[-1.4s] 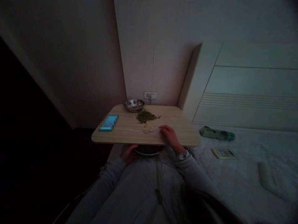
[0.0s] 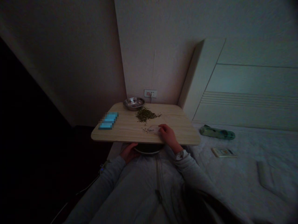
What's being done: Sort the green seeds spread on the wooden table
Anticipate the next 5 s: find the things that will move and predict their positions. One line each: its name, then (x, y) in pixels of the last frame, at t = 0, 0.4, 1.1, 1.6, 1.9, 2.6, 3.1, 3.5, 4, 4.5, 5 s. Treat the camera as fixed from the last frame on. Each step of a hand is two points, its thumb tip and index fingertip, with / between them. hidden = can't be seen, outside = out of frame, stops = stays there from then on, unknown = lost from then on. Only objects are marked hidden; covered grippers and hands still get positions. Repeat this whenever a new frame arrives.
clear plastic scraper: (154, 129) (153, 130) (153, 133) (153, 131) (151, 132) stops

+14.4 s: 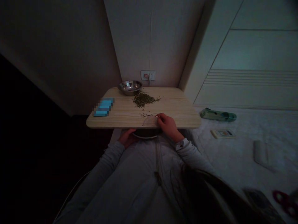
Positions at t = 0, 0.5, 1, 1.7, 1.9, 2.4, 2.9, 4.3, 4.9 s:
clear plastic scraper: (150, 121) (150, 121) (150, 121) (151, 122) (151, 120) (150, 110) (152, 113) (150, 116) (150, 116)
right hand: (158, 119)/(155, 117) (158, 119)/(155, 117) (158, 120)/(156, 117) (159, 120)/(156, 118) (160, 119)/(156, 118) (159, 110)/(155, 109) (159, 112)/(155, 111) (158, 114)/(154, 113) (158, 115)/(154, 113)

